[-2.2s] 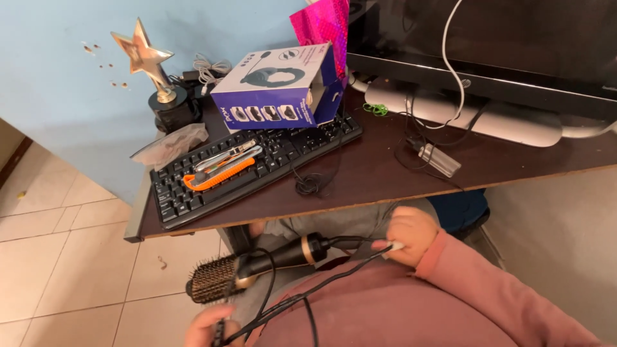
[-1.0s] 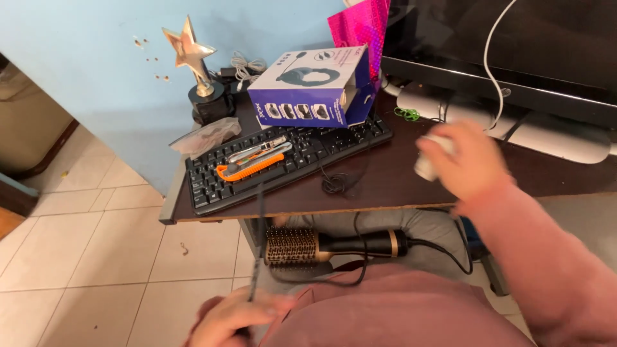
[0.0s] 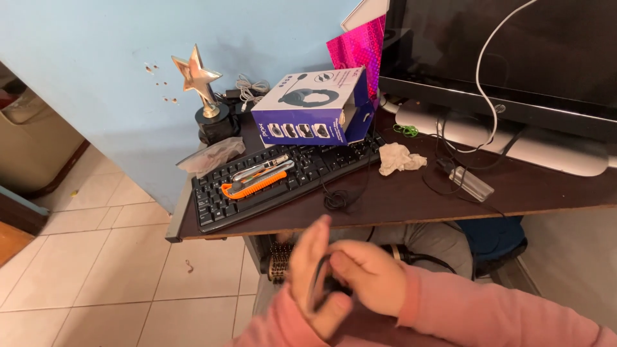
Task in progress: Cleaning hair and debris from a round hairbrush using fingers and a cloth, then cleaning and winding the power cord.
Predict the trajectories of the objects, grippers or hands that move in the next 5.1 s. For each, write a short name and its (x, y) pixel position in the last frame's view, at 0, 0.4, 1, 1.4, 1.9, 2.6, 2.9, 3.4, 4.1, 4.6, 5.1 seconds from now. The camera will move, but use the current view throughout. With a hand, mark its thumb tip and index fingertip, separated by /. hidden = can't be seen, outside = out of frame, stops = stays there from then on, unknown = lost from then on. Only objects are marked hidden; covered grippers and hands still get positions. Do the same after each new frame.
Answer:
black power cord: (319, 278) (278, 278) (329, 275) (327, 280) (292, 268) (335, 278) (339, 269) (323, 270) (290, 261) (352, 275) (312, 254)
left hand: (342, 296)/(324, 230) (221, 241)/(248, 246) (356, 281)/(341, 245) (348, 268)/(333, 227) (278, 233)/(274, 216) (357, 297)/(340, 229) (340, 271)/(342, 243) (350, 274)/(345, 243) (290, 228)/(296, 244) (380, 301)/(371, 265) (333, 249)/(334, 246)
right hand: (331, 262)/(323, 272) (327, 291)/(320, 281) (349, 259)/(334, 252) (343, 307)/(320, 237) (335, 300)/(318, 281) (345, 286)/(357, 269) (354, 266)/(354, 254) (334, 262)/(336, 278) (368, 278)/(386, 285) (350, 279)/(370, 282) (375, 243)/(383, 265)

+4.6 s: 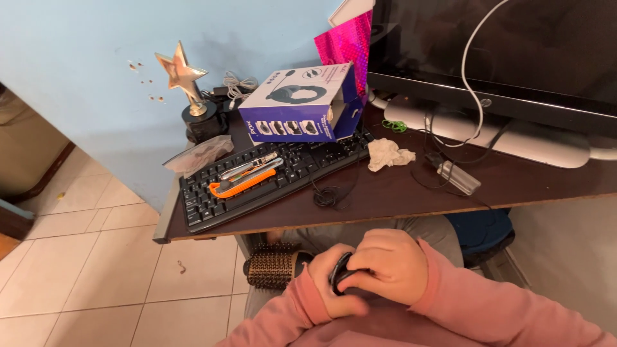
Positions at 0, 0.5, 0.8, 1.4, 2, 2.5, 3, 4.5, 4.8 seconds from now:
black and gold round hair dryer brush: (301, 266) (301, 266) (301, 266) (322, 282) (284, 280) (309, 279) (326, 286) hidden hidden
black power cord: (339, 273) (299, 253) (324, 266) (289, 256) (337, 278) (306, 258) (324, 251) (267, 236) (332, 265)
left hand: (368, 298)/(358, 262) (320, 247)/(321, 245) (353, 268)/(332, 240) (272, 219)/(284, 215) (364, 321)/(357, 265) (300, 250)/(303, 228) (333, 249)/(328, 233) (291, 219)/(285, 197) (365, 264)/(346, 208)
right hand: (337, 277)/(357, 280) (362, 240)/(370, 262) (337, 253)/(351, 275) (362, 289)/(366, 284) (344, 319)/(350, 319) (367, 313)/(340, 249) (419, 250)/(442, 208) (332, 291)/(322, 253) (347, 295)/(326, 247)

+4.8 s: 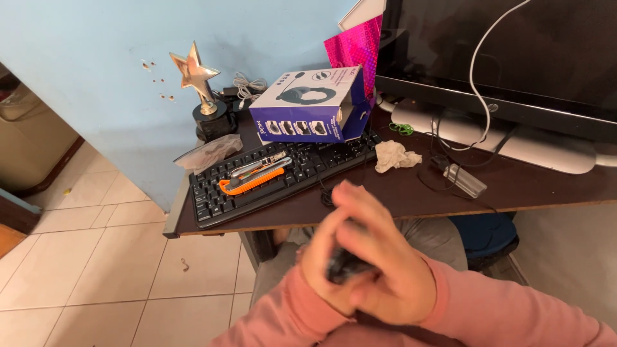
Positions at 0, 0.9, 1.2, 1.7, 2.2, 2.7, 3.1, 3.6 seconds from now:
black power cord: (345, 260) (323, 252) (316, 250) (316, 259) (340, 235) (346, 242) (356, 236) (364, 238)
small clear plastic bag: (210, 153) (210, 153) (210, 153) (210, 153) (210, 153) (226, 147) (244, 146) (302, 230)
left hand: (377, 261)/(358, 207) (330, 282)/(300, 284) (348, 245)/(324, 198) (346, 262)/(340, 212) (250, 183)/(252, 160) (201, 149)/(193, 143) (209, 155)/(218, 145) (247, 210)/(256, 193)
right hand: (362, 289)/(342, 241) (359, 270)/(326, 260) (329, 309)/(333, 207) (296, 309)/(288, 272) (324, 255)/(339, 264) (326, 259)/(352, 268) (334, 251)/(343, 263) (339, 255)/(345, 254)

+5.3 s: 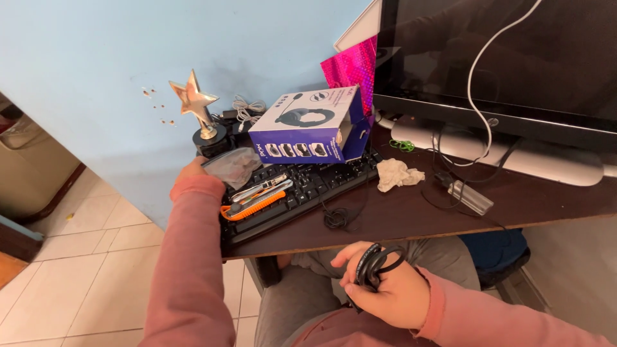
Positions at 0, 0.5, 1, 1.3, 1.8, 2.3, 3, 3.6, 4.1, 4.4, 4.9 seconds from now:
black power cord: (374, 266) (370, 265) (360, 265) (374, 252) (379, 263) (379, 265) (378, 269) (348, 279) (354, 290) (347, 279) (343, 273)
small pink elastic band: hidden hidden hidden (337, 267) (343, 274) (335, 286) (335, 283) (334, 280) (346, 296) (342, 278) (345, 271)
left hand: (211, 171)/(219, 160) (194, 189)/(190, 177) (289, 238)/(281, 236) (338, 268)/(323, 269) (338, 272)/(327, 276) (326, 300)/(317, 290) (340, 319)/(348, 313) (363, 310)/(339, 237) (341, 292)/(337, 296) (363, 293)/(340, 257) (371, 300)/(353, 243)
right hand: (348, 283)/(352, 286) (347, 283)/(348, 287) (336, 278)/(347, 293) (345, 267)/(349, 272) (347, 281)/(351, 273) (349, 278)/(354, 273) (344, 285)/(348, 280) (324, 295)/(320, 296) (324, 301)/(319, 302) (332, 290)/(330, 292) (330, 285)/(330, 287)

